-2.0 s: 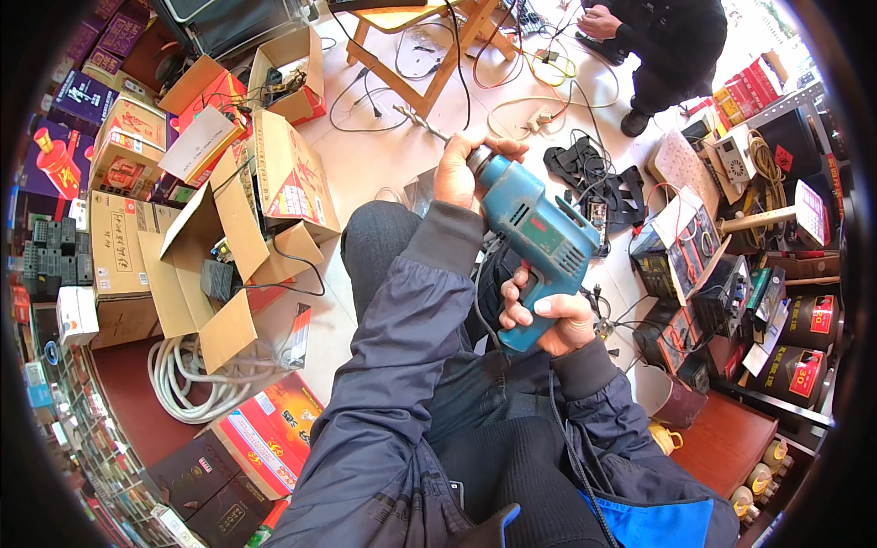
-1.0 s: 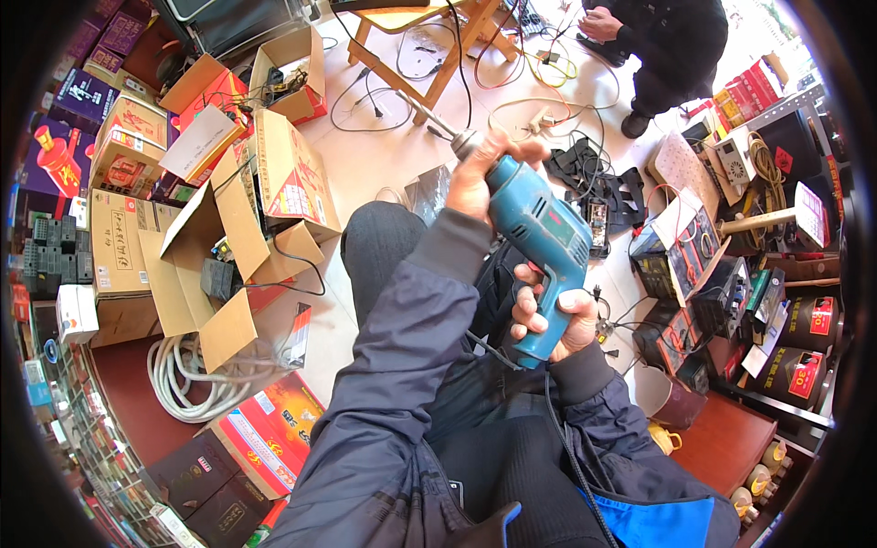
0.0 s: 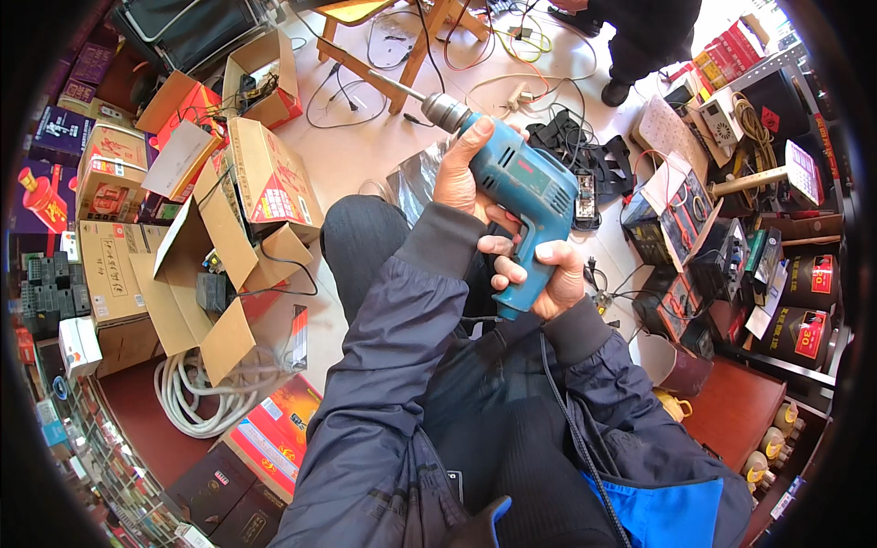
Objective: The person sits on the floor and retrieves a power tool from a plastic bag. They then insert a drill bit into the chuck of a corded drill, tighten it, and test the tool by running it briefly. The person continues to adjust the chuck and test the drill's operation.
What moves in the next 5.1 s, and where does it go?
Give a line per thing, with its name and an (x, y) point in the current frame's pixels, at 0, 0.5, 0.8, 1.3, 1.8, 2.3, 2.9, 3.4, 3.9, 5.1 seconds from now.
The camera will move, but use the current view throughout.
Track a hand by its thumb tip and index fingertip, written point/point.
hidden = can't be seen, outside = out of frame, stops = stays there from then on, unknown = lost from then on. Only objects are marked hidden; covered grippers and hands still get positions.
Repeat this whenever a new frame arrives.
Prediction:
teal corded power drill: (523, 182) (521, 177) (524, 178) (520, 172) (514, 171) (510, 165) (510, 165) (510, 165) (512, 166) (516, 173)
left hand: (483, 119)/(507, 129) (483, 125)/(505, 121) (485, 128)/(505, 119) (505, 133)/(497, 113) (478, 120)/(483, 111) (467, 120)/(479, 110) (464, 118)/(479, 109) (465, 118)/(480, 110) (466, 121)/(480, 112) (450, 108)/(496, 111)
right hand: (548, 251)/(495, 212) (537, 242)/(501, 215) (537, 243)/(503, 218) (512, 228)/(517, 211) (549, 231)/(521, 200) (546, 232)/(515, 201) (547, 229)/(520, 201) (559, 230)/(521, 203) (557, 232)/(521, 205) (534, 243)/(489, 205)

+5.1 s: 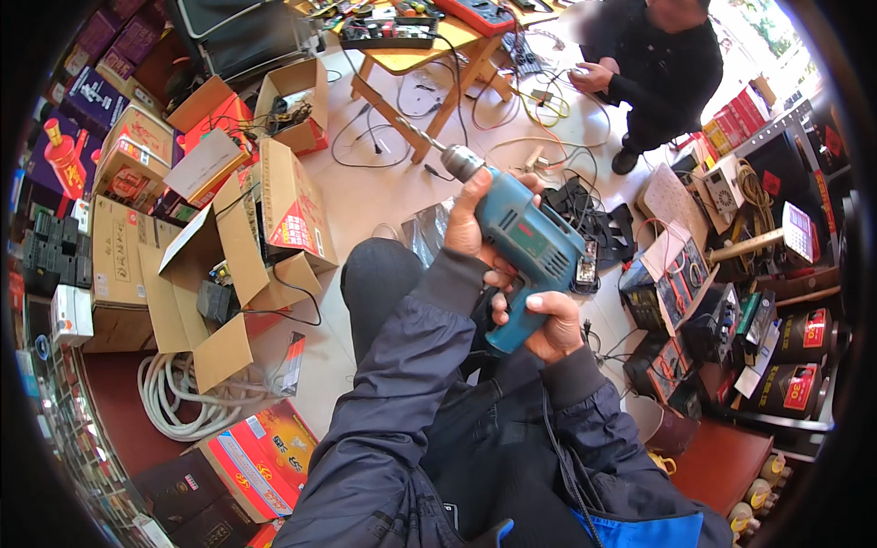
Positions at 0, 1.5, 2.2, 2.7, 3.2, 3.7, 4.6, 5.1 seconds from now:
left hand: (478, 170)/(517, 176) (492, 169)/(508, 184) (487, 171)/(508, 182) (487, 172)/(505, 184) (490, 173)/(506, 186) (487, 169)/(500, 179) (485, 171)/(503, 177) (462, 147)/(482, 165)
right hand: (539, 300)/(501, 262) (531, 290)/(506, 263) (523, 287)/(504, 273) (523, 292)/(503, 263) (522, 292)/(501, 268) (541, 269)/(504, 273) (538, 278)/(512, 275) (544, 290)/(519, 287)

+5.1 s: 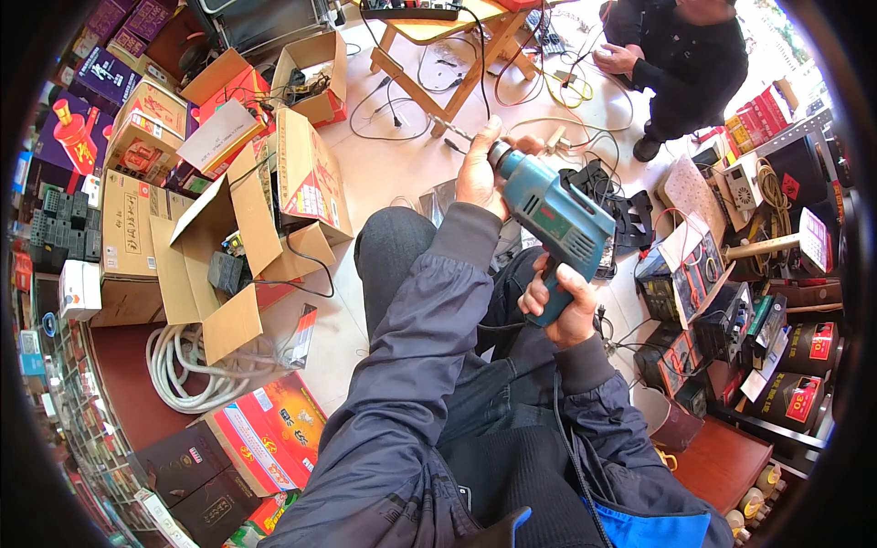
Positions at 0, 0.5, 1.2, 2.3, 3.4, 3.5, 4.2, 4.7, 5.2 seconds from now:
teal corded power drill: (556, 218) (554, 225) (554, 228) (559, 223) (559, 225) (559, 223) (551, 221) (551, 224) (665, 182)
left hand: (487, 119)/(507, 138) (490, 135)/(499, 149) (492, 133)/(499, 147) (497, 134)/(506, 145) (532, 151)/(533, 146) (533, 151)/(534, 147) (508, 145)/(521, 152) (502, 147)/(518, 155) (500, 140)/(521, 149)
right hand: (566, 270)/(540, 265) (551, 279)/(536, 270) (559, 280)/(534, 270) (578, 277)/(541, 262) (588, 276)/(546, 265) (588, 276)/(547, 265) (589, 282)/(548, 277) (587, 274)/(543, 268) (669, 222)/(631, 194)

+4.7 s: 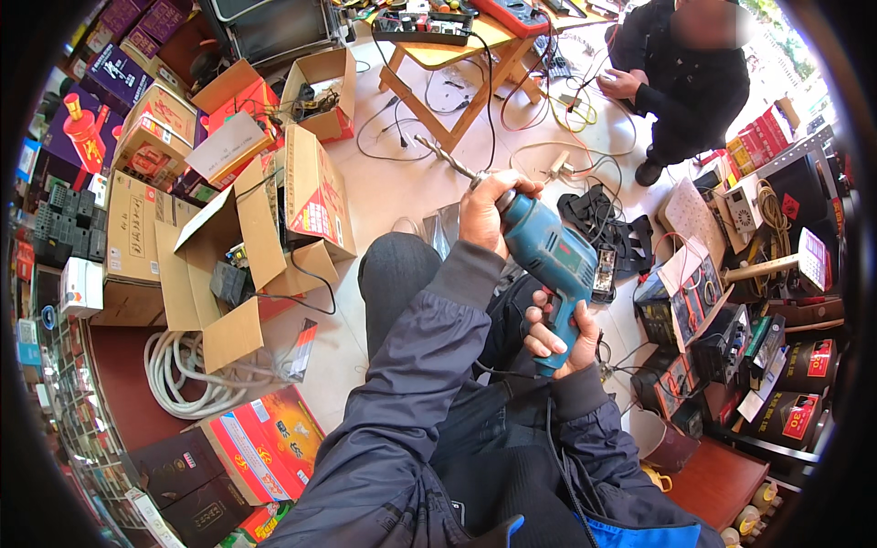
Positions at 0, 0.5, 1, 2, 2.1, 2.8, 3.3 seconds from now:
teal corded power drill: (551, 252) (663, 211) (688, 176) (690, 160) (690, 159) (700, 96) (700, 96)
left hand: (505, 176)/(521, 184) (504, 168)/(524, 177) (505, 181)/(518, 187) (513, 185)/(521, 184) (512, 184)/(521, 185) (510, 183)/(519, 185) (521, 197)/(534, 205)
right hand: (585, 301)/(541, 294) (667, 250)/(630, 222) (692, 187)/(664, 179) (694, 168)/(668, 161) (696, 167)/(669, 160) (673, 159)/(649, 159) (576, 224)/(570, 233)

